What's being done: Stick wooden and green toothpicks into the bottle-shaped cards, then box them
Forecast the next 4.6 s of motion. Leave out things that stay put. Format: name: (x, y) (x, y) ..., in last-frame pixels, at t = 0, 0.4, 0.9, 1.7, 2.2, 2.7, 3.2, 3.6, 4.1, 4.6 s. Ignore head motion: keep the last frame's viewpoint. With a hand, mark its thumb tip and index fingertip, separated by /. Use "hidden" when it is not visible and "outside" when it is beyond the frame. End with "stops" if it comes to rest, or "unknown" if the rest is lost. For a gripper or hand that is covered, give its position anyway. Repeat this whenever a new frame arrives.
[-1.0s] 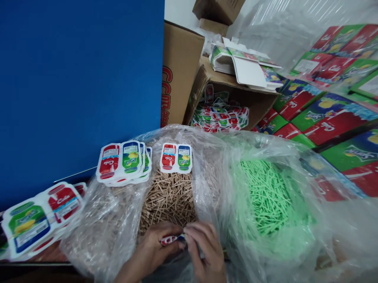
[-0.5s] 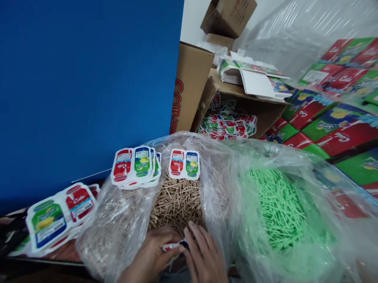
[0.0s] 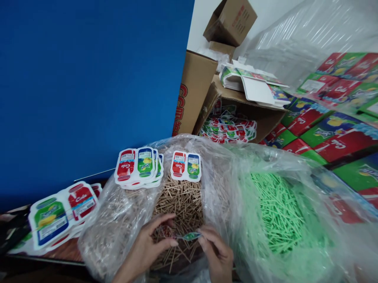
red and green bottle-shaped card: (180, 235) (180, 233) (179, 233) (134, 166) (138, 163) stops
red and green bottle-shaped card: (186, 166) (186, 166) (186, 166) (186, 166) (186, 166) (184, 165) (189, 194) (192, 187) (205, 224) (177, 205)
red and green bottle-shaped card: hidden hidden hidden hidden hidden hidden hidden (181, 194) (188, 163) (187, 166)
left hand: (176, 239)/(175, 215) (171, 228)/(175, 222) (175, 228)/(178, 226) (127, 159)/(125, 161) (164, 159)/(165, 153) (179, 154)/(176, 150) (171, 171)/(172, 174) (176, 164)/(174, 173) (187, 149)/(185, 141) (171, 198)/(170, 199)
right hand: (199, 233)/(194, 233) (202, 230)/(200, 228) (188, 231)/(184, 225) (143, 160)/(144, 167) (171, 182)/(168, 176) (194, 242)/(189, 232) (211, 217)/(218, 199) (209, 195)/(204, 188) (226, 233)/(218, 232) (199, 219)/(189, 212)

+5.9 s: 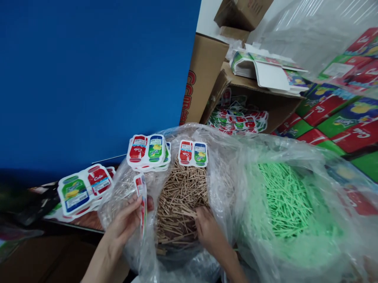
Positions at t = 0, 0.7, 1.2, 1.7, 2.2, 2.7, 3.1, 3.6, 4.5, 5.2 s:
red and green bottle-shaped card: (141, 203) (211, 231) (194, 255) (195, 250) (170, 209) (179, 220) (177, 215) (175, 211) (178, 212) (182, 219)
bunch of wooden toothpicks: (192, 214) (191, 209) (190, 205) (190, 203) (204, 209) (202, 214) (201, 210) (205, 204) (206, 205) (208, 206)
left hand: (146, 199)/(145, 196) (201, 211)/(202, 217) (190, 249)/(185, 259) (188, 238)/(185, 248) (164, 207)/(161, 210) (181, 207)/(178, 215) (179, 208)/(174, 218) (172, 211)/(167, 217) (173, 212)/(168, 217) (177, 218)/(173, 221)

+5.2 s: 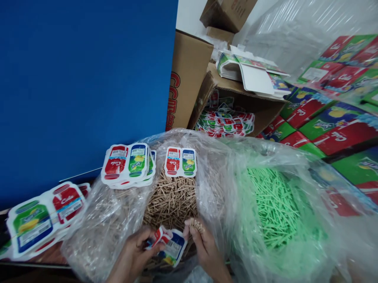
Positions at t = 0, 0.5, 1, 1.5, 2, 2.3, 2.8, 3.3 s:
red and green bottle-shaped card: (168, 244) (174, 254) (173, 254) (171, 254) (173, 255) (173, 255) (173, 254) (178, 247)
bunch of wooden toothpicks: (197, 226) (195, 224) (194, 224) (193, 218) (178, 227) (184, 227) (178, 224) (177, 228)
left hand: (163, 242)/(158, 247) (170, 251)/(165, 255) (168, 251)/(164, 254) (167, 253)/(160, 256) (172, 255)/(168, 257) (171, 253)/(164, 257) (171, 249)/(169, 251) (168, 234)/(180, 230)
right hand: (193, 226)/(184, 226) (193, 226)/(185, 224) (192, 226)/(184, 224) (192, 222)/(188, 212) (174, 221)/(168, 223) (180, 220)/(175, 223) (172, 226)/(163, 223) (182, 240)/(182, 212)

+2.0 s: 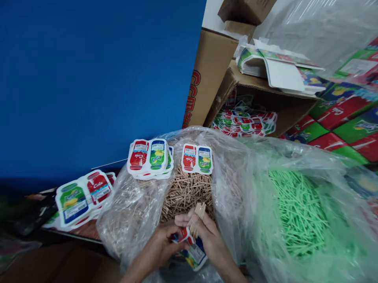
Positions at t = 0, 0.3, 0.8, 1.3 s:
red and green bottle-shaped card: (190, 244) (190, 244) (190, 243) (197, 236)
left hand: (190, 244)/(185, 245) (188, 242)/(182, 245) (189, 238)/(186, 240) (187, 223)/(197, 222)
right hand: (194, 212)/(187, 214) (200, 212)/(194, 215) (191, 216)/(182, 214) (202, 230)/(203, 204)

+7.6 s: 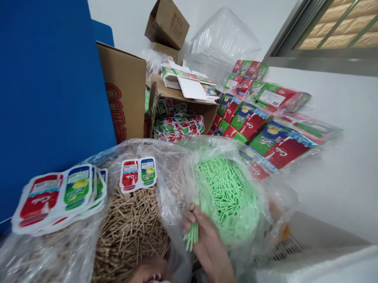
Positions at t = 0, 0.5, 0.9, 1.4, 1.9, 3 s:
red and green bottle-shaped card: hidden (138, 270) (131, 266) (133, 263) (134, 265) (148, 272)
bunch of green toothpicks: (193, 229) (172, 233) (172, 238) (174, 238) (174, 240) (159, 230)
right hand: (195, 209)/(190, 210) (167, 235)/(159, 234) (168, 240)/(159, 238) (169, 240)/(161, 238) (170, 243)/(162, 240) (154, 229)/(144, 233)

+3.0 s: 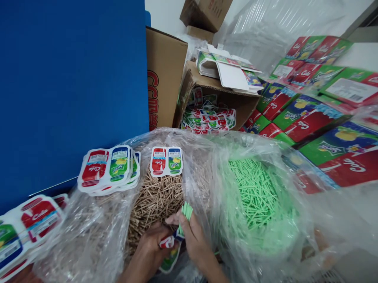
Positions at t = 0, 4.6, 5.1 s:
left hand: (172, 241)/(170, 247) (90, 192)/(79, 151) unknown
right hand: (181, 215)/(171, 215) (109, 195)/(132, 149) (108, 198)/(132, 149)

